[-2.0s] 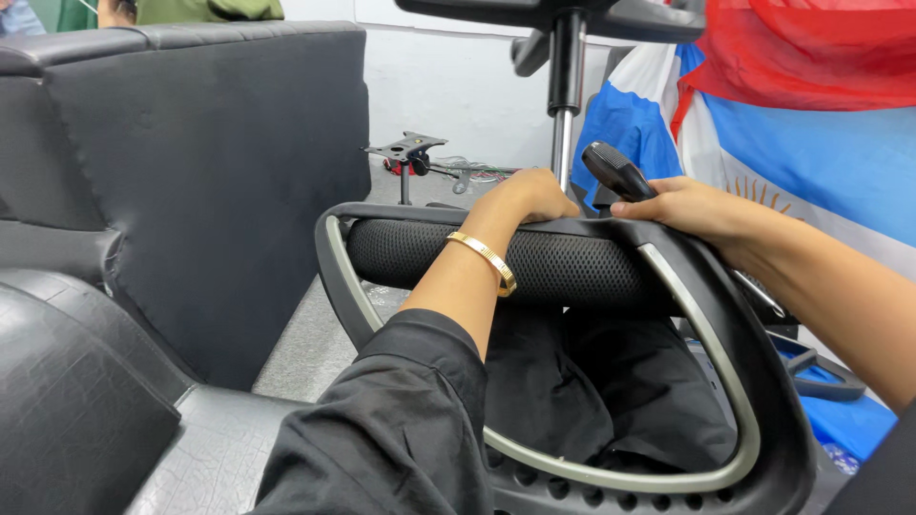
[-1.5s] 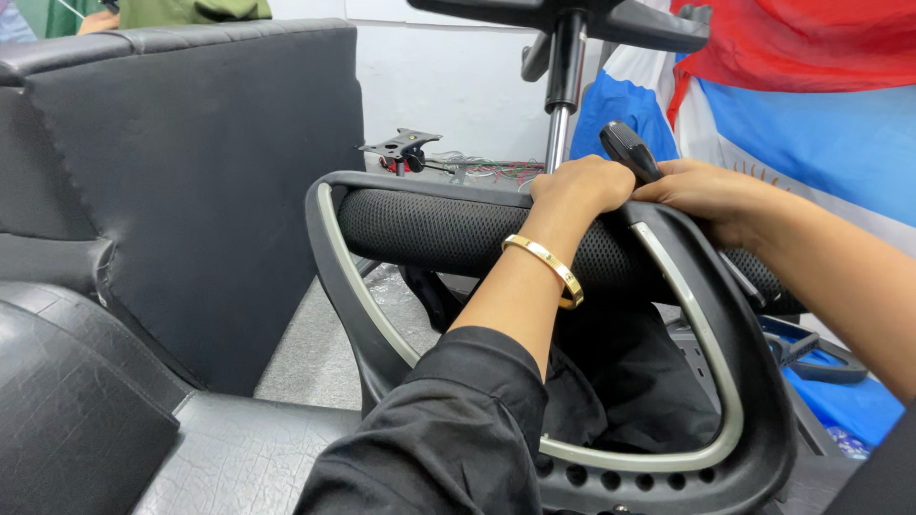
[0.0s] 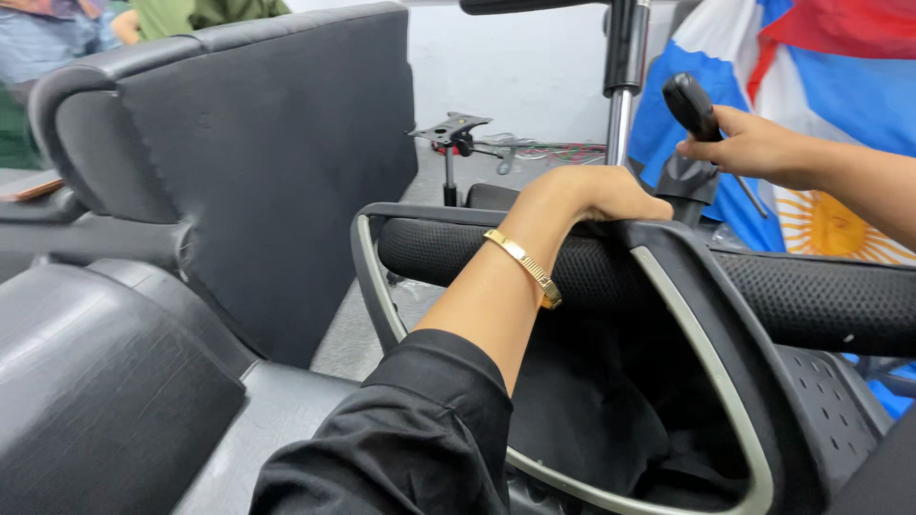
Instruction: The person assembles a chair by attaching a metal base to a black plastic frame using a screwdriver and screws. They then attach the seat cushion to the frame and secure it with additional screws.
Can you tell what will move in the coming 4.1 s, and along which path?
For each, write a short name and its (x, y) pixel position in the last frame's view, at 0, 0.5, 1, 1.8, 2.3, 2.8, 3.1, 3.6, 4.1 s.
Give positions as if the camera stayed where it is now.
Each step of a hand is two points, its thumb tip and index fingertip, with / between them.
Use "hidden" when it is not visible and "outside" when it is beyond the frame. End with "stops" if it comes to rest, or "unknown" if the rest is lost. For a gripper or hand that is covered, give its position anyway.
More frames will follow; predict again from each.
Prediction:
black-handled screwdriver: (701, 126) (647, 193) (649, 199) (654, 174) (671, 181) (660, 172) (727, 139) (706, 166) (723, 184)
black office chair: (644, 279) (626, 299) (636, 309) (655, 280) (674, 298) (666, 301) (655, 292) (637, 298) (654, 311)
left hand: (663, 220)/(626, 223) (644, 245)/(610, 260) (655, 232)/(610, 266) (608, 203)/(600, 184) (660, 246)/(633, 213) (681, 258)/(655, 194) (704, 251)/(633, 190) (678, 249)/(639, 202) (711, 262)/(642, 201)
right hand: (682, 159)/(694, 154) (648, 214)/(643, 193) (661, 221)/(666, 207) (671, 198)/(682, 183) (677, 209)/(686, 200) (660, 202)/(663, 190) (695, 156)/(670, 159) (673, 178)/(658, 162) (685, 197)/(665, 172)

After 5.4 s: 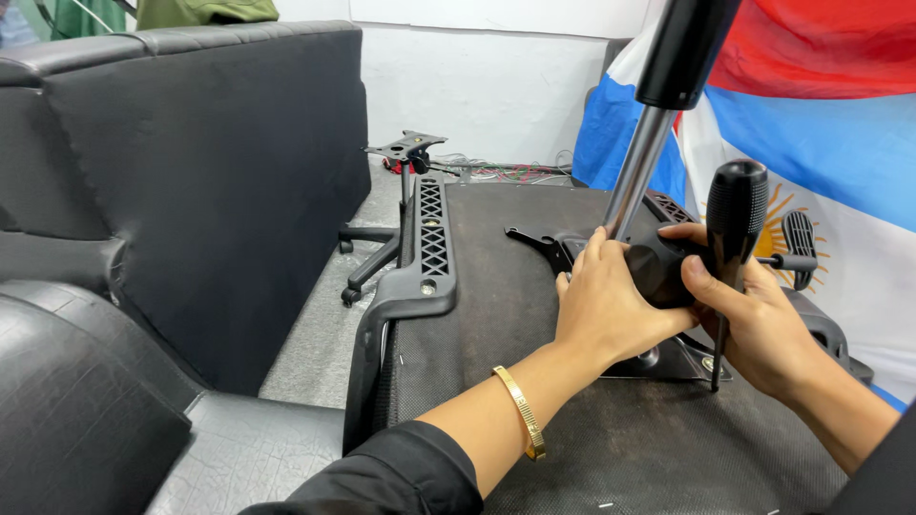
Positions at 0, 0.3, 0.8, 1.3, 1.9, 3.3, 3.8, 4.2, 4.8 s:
black-handled screwdriver: (731, 246) (726, 248) (754, 253) (790, 282) (764, 271) (817, 131) (590, 71) (475, 132) (500, 132)
black office chair: (623, 365) (620, 364) (619, 363) (635, 354) (640, 349) (623, 332) stops
left hand: (699, 319)/(614, 246) (685, 325)/(612, 250) (682, 316)/(612, 243) (687, 293)/(636, 241) (671, 264)/(642, 242) (557, 181)/(565, 190) (468, 158)/(481, 180) (452, 178)/(476, 213) (469, 222)/(481, 227)
right hand: (689, 260)/(667, 236) (686, 262)/(663, 241) (744, 231)/(708, 236) (787, 250)/(759, 292) (780, 246)/(738, 264) (804, 149)/(787, 153) (589, 93)/(583, 69) (464, 148)/(458, 144) (487, 142)/(497, 103)

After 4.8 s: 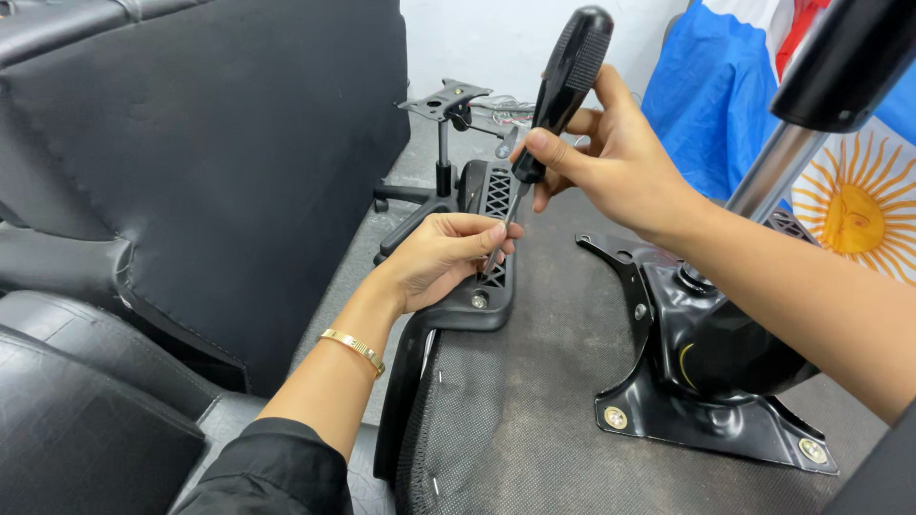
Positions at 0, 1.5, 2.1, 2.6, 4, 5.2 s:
black-handled screwdriver: (551, 122) (506, 158) (521, 153) (521, 162) (526, 163) (516, 168)
left hand: (501, 232)/(515, 235) (498, 275)/(500, 268) (508, 275)/(505, 269) (504, 200)/(505, 214) (536, 164)/(540, 180) (519, 177)/(537, 184)
right hand: (532, 140)/(549, 77) (509, 188)/(501, 96) (517, 165)/(526, 61) (531, 139)/(527, 65) (544, 144)/(541, 65) (537, 142)/(527, 69)

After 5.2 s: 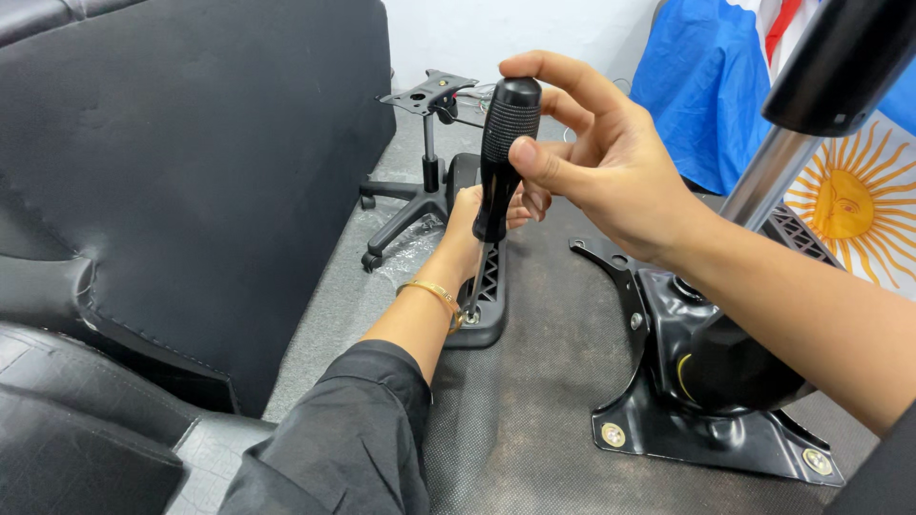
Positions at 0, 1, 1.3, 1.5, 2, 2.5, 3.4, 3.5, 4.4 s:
left hand: (508, 180)/(527, 186) (514, 181)/(529, 183) (508, 180)/(526, 185) (517, 184)/(530, 189) (500, 178)/(511, 181) (493, 172)/(507, 190) (486, 177)/(502, 191) stops
right hand: (522, 151)/(510, 69) (532, 152)/(520, 64) (538, 139)/(515, 58) (539, 148)/(525, 69) (538, 139)/(528, 67) (535, 143)/(526, 68) (543, 138)/(523, 70) (546, 134)/(527, 73) (537, 141)/(521, 73)

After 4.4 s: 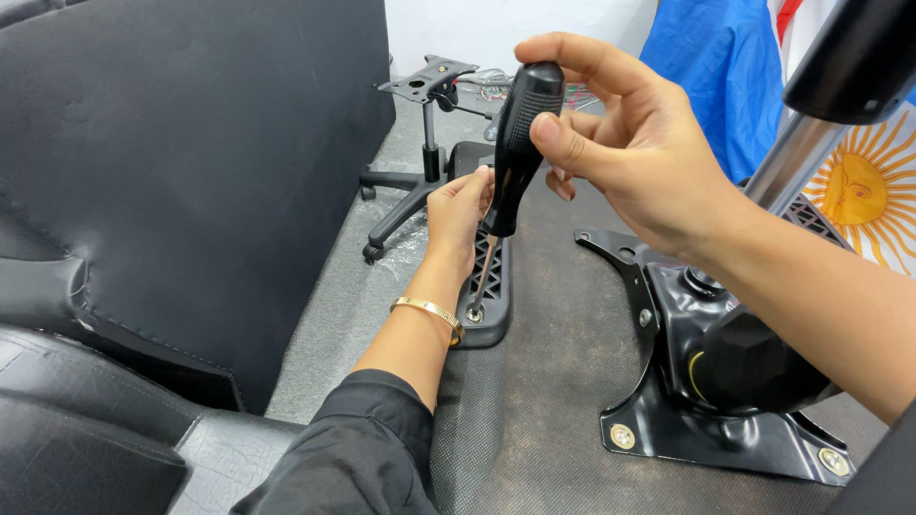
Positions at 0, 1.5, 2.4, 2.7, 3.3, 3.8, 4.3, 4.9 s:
black-handled screwdriver: (514, 169) (513, 173) (521, 185) (519, 179) (535, 173) (529, 168) (531, 164) (517, 167)
left hand: (485, 168)/(501, 176) (501, 181)/(514, 195) (499, 186)/(508, 205) (499, 190)/(514, 203) (502, 174)/(511, 206) (512, 146)/(527, 159) (525, 165)/(535, 169) (534, 170)/(545, 174)
right hand: (542, 129)/(523, 57) (544, 126)/(521, 66) (540, 147)/(520, 82) (545, 143)/(528, 74) (559, 136)/(551, 65) (559, 129)/(549, 59) (559, 132)/(550, 57) (546, 132)/(535, 54)

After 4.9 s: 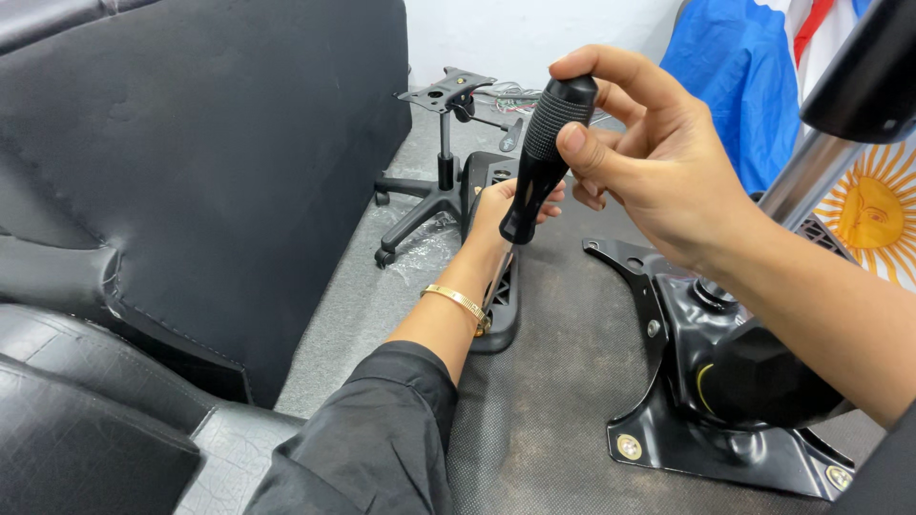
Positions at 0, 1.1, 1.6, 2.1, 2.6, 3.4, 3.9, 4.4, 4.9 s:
black-handled screwdriver: (535, 179) (551, 176) (558, 173) (554, 176) (554, 175) (572, 178) (570, 179) (566, 182) (569, 172)
left hand: (546, 181)/(557, 185) (542, 187)/(556, 188) (550, 178)/(558, 182) (549, 191)/(558, 193) (550, 183)/(557, 188) (544, 206)/(547, 212) (538, 192)/(545, 212) (539, 193)/(547, 212) (546, 194)/(549, 200)
right hand: (565, 145)/(557, 69) (585, 131)/(573, 67) (595, 126)/(584, 60) (586, 132)/(580, 67) (594, 128)/(584, 58) (603, 121)/(605, 73) (609, 123)/(596, 74) (599, 138)/(594, 77) (604, 134)/(599, 69)

